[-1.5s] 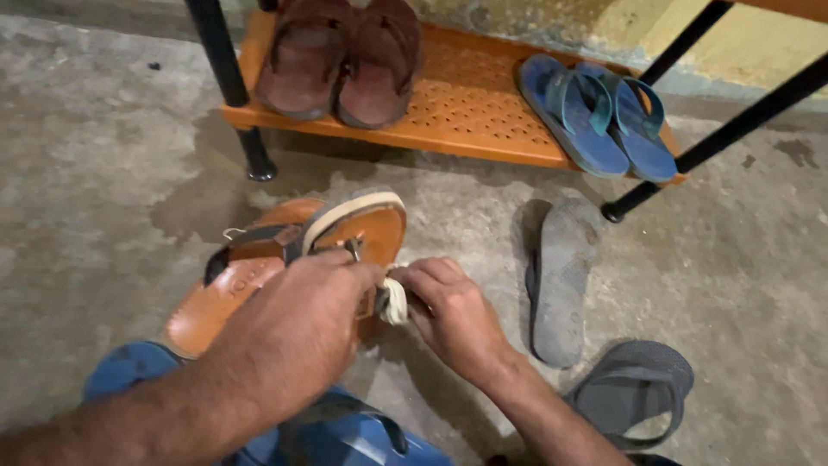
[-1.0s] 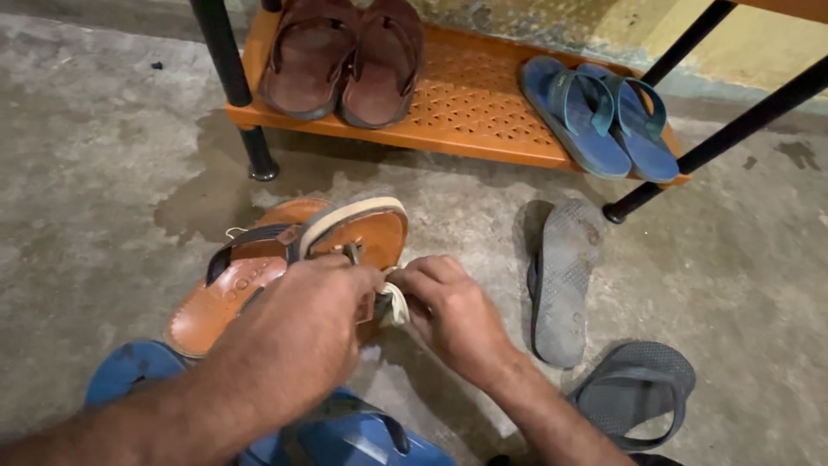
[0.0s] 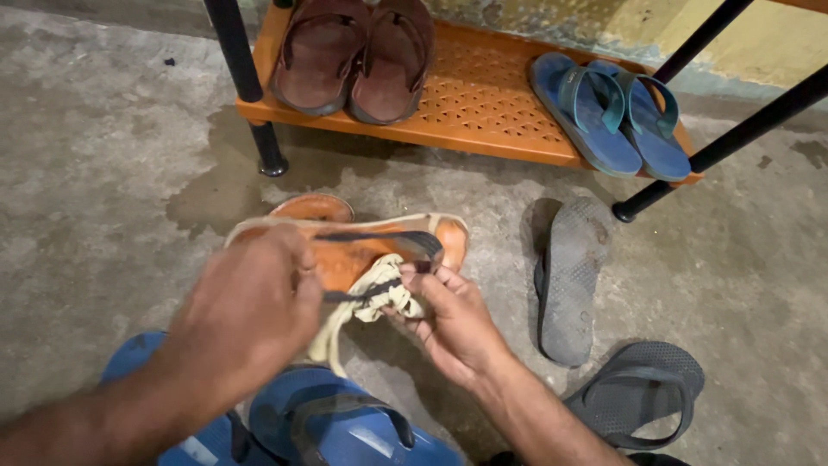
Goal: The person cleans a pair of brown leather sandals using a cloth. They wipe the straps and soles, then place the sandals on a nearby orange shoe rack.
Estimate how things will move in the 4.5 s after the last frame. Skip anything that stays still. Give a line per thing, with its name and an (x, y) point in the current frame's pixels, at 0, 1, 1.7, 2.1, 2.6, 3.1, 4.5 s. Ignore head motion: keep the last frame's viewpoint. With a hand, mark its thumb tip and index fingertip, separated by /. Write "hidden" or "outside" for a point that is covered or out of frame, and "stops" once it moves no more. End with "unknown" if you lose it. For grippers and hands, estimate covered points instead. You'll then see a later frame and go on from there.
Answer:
brown leather sandal with black straps: (349, 259) (312, 253) (311, 232) (297, 229) (242, 218) (290, 239) (314, 246)
cream cloth: (379, 293) (371, 343) (366, 329) (337, 346) (377, 301) (363, 292) (376, 307)
left hand: (313, 278)/(306, 264) (299, 327)/(328, 290) (370, 270)/(346, 267) (315, 264)/(273, 246) (261, 267)/(229, 248) (316, 280)/(268, 261) (338, 285)/(294, 249)
right hand: (411, 276)/(403, 270) (396, 286)/(375, 299) (394, 285)/(371, 288) (373, 301)/(354, 321) (396, 295)/(381, 289) (390, 299)/(388, 260) (382, 309)/(388, 288)

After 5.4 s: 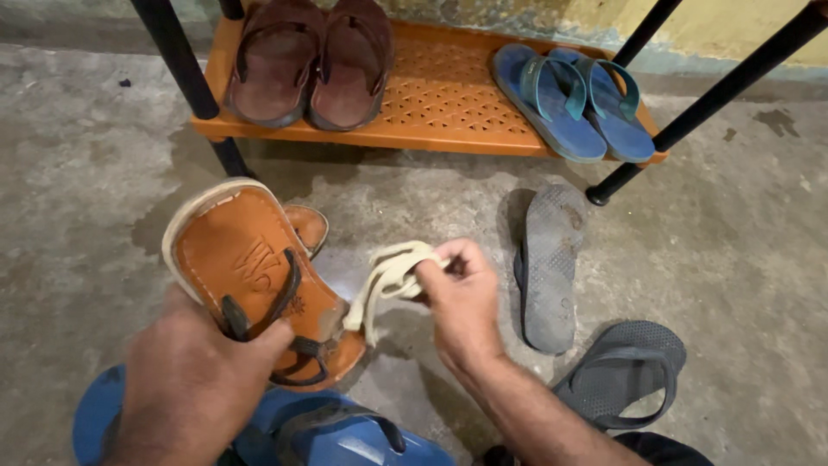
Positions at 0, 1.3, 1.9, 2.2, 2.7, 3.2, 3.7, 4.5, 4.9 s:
brown leather sandal with black straps: (261, 285) (282, 278) (276, 279) (266, 281) (346, 307) (342, 311) (329, 313) (256, 304) (343, 332)
cream cloth: (392, 276) (366, 317) (365, 301) (375, 308) (395, 280) (395, 303) (366, 316) (387, 302) (396, 310)
left hand: (285, 329)/(218, 302) (271, 301)/(257, 312) (259, 307)/(217, 280) (242, 295)/(214, 279) (357, 361)/(325, 263) (354, 372)/(339, 238) (322, 374)/(329, 251) (260, 346)/(181, 251) (332, 424)/(280, 362)
right hand: (417, 265)/(424, 259) (373, 334)/(368, 313) (382, 315)/(365, 270) (390, 310)/(376, 286) (404, 283)/(418, 249) (395, 308)/(399, 277) (351, 339)/(344, 315) (395, 281)/(392, 284) (382, 300)/(397, 288)

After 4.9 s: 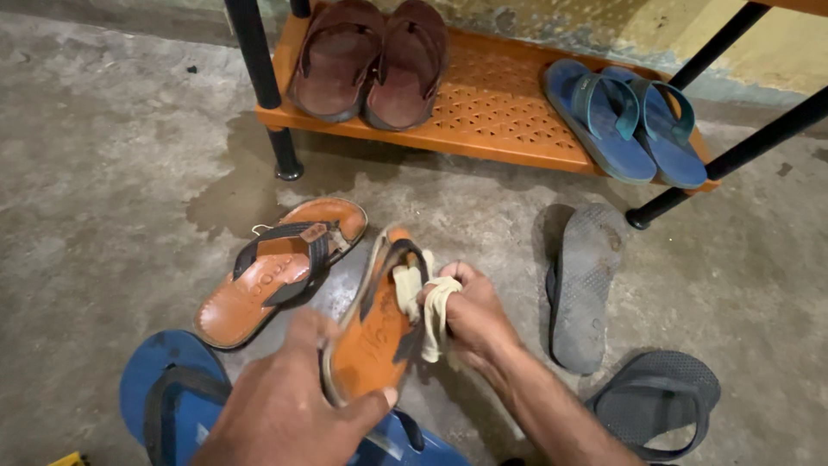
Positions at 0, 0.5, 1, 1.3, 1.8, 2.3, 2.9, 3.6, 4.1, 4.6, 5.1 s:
brown leather sandal with black straps: (379, 317) (360, 309) (351, 332) (340, 338) (335, 338) (332, 333) (344, 333) (353, 323) stops
cream cloth: (430, 304) (418, 312) (411, 308) (405, 341) (382, 330) (369, 326) (364, 344) (411, 341) (416, 341) (412, 334) (459, 326)
left hand: (363, 402)/(318, 337) (297, 313)/(283, 258) (266, 334)/(255, 345) (243, 341)/(248, 348) (246, 336)/(250, 353) (256, 333)/(255, 347) (262, 317)/(260, 336) (276, 304)/(271, 312) (264, 316)/(262, 328) (263, 321)/(263, 331) (258, 324)/(259, 325)
right hand: (418, 293)/(433, 283) (421, 317)/(430, 303) (424, 310)/(427, 300) (424, 348)/(422, 323) (408, 328)/(424, 307) (402, 335)/(400, 325) (414, 343)/(388, 322) (441, 332)/(434, 323) (449, 331)/(445, 327) (437, 332)/(432, 324) (467, 325)/(474, 317)

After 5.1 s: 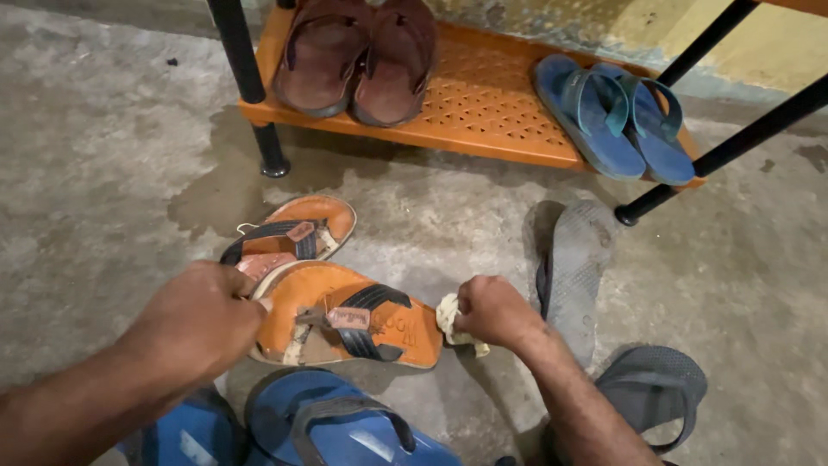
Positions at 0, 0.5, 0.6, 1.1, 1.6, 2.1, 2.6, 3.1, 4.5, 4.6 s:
brown leather sandal with black straps: (344, 317) (394, 308) (375, 287) (359, 284) (377, 318) (372, 324) (349, 284) (514, 138) (520, 85) (520, 84)
cream cloth: (454, 321) (414, 252) (414, 251) (392, 263) (473, 280) (448, 310) (490, 316) stops
left hand: (249, 315)/(250, 316) (349, 306)/(364, 288) (361, 300)/(369, 278) (352, 308)/(357, 292) (290, 310)/(298, 303) (305, 299)/(290, 285) (247, 203)/(262, 218) (321, 99)/(308, 120) (456, 143)/(455, 84) (456, 149)/(456, 86)
right hand: (459, 319)/(466, 312) (421, 277)/(419, 260) (410, 310)/(400, 286) (404, 326)/(383, 307) (487, 276)/(477, 272) (478, 325)/(477, 320) (448, 339)/(427, 294) (551, 234)/(531, 209) (517, 141)/(537, 121) (515, 141)/(535, 121)

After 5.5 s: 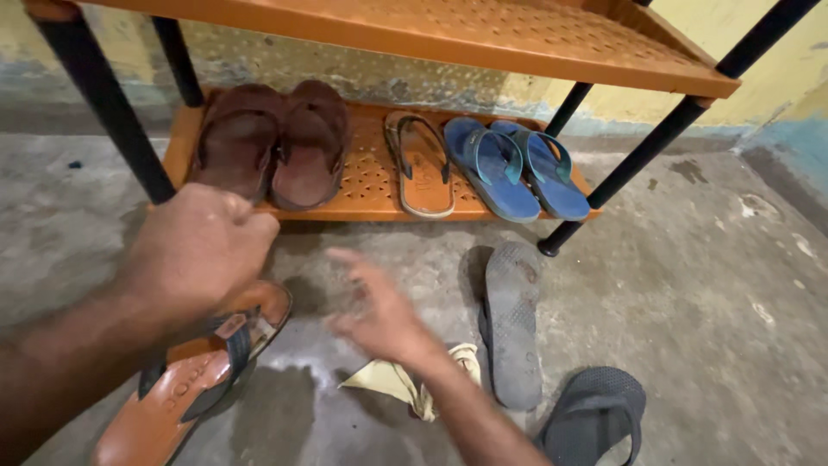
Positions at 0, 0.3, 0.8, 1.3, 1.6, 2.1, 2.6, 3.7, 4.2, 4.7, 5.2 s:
brown leather sandal with black straps: (194, 378) (198, 379) (260, 361) (222, 376) (207, 351) (217, 360) (243, 374) (252, 358) (241, 370) (247, 365) (230, 363)
cream cloth: (420, 383) (420, 383) (420, 383) (420, 383) (405, 391) (348, 384) (267, 364) (335, 370) (334, 394) (322, 365) (293, 363)
left hand: (269, 230)/(250, 245) (209, 291)/(201, 262) (193, 335)/(176, 324) (215, 333)/(228, 350) (217, 335)/(230, 354) (243, 349)/(246, 375) (272, 380)/(271, 387) (271, 389)/(265, 396) (267, 401)/(244, 419) (269, 403)/(262, 410) (254, 408)/(250, 405)
right hand: (333, 318)/(336, 255) (208, 376)/(260, 303) (281, 334)/(269, 300) (373, 367)/(374, 313) (421, 401)/(419, 379) (375, 376)/(370, 359) (308, 418)/(275, 385) (342, 375)/(331, 348) (330, 387)/(329, 365) (334, 394)/(322, 349) (320, 404)/(295, 366)

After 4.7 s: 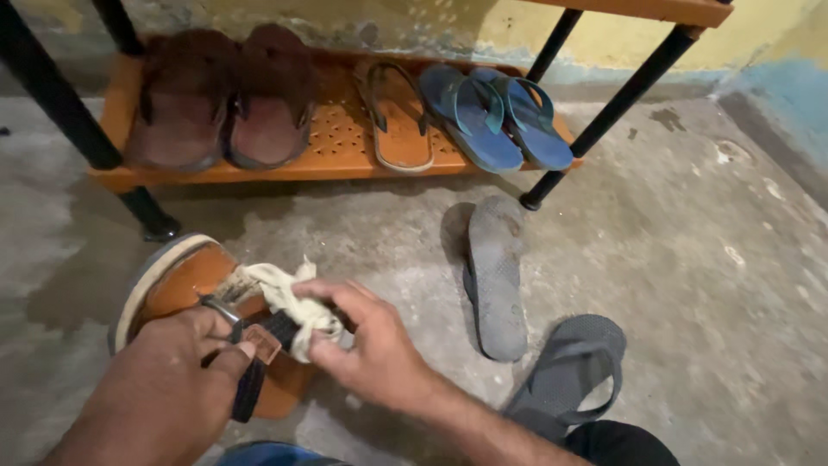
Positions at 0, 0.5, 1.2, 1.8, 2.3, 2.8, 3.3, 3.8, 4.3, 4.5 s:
brown leather sandal with black straps: (217, 324) (196, 322) (192, 332) (195, 332) (188, 325) (190, 339) (180, 332) (200, 343) (186, 340) (187, 340)
cream cloth: (298, 307) (243, 291) (271, 334) (269, 313) (234, 314) (266, 314) (294, 319) (325, 308) (306, 317) (302, 315)
left hand: (244, 353)/(237, 362) (228, 360)/(223, 358) (225, 364)/(232, 370) (224, 360)/(220, 375) (224, 358)/(222, 356) (245, 371)/(225, 368) (226, 372)/(215, 353) (193, 367)/(184, 358) (223, 374)/(218, 365) (223, 380)/(209, 378)
right hand: (313, 339)/(297, 296) (298, 348)/(268, 310) (307, 358)/(295, 310) (314, 346)/(299, 305) (309, 357)/(285, 326) (302, 347)/(301, 314) (288, 354)/(276, 303) (317, 332)/(301, 296) (326, 334)/(305, 304) (325, 332)/(306, 303)

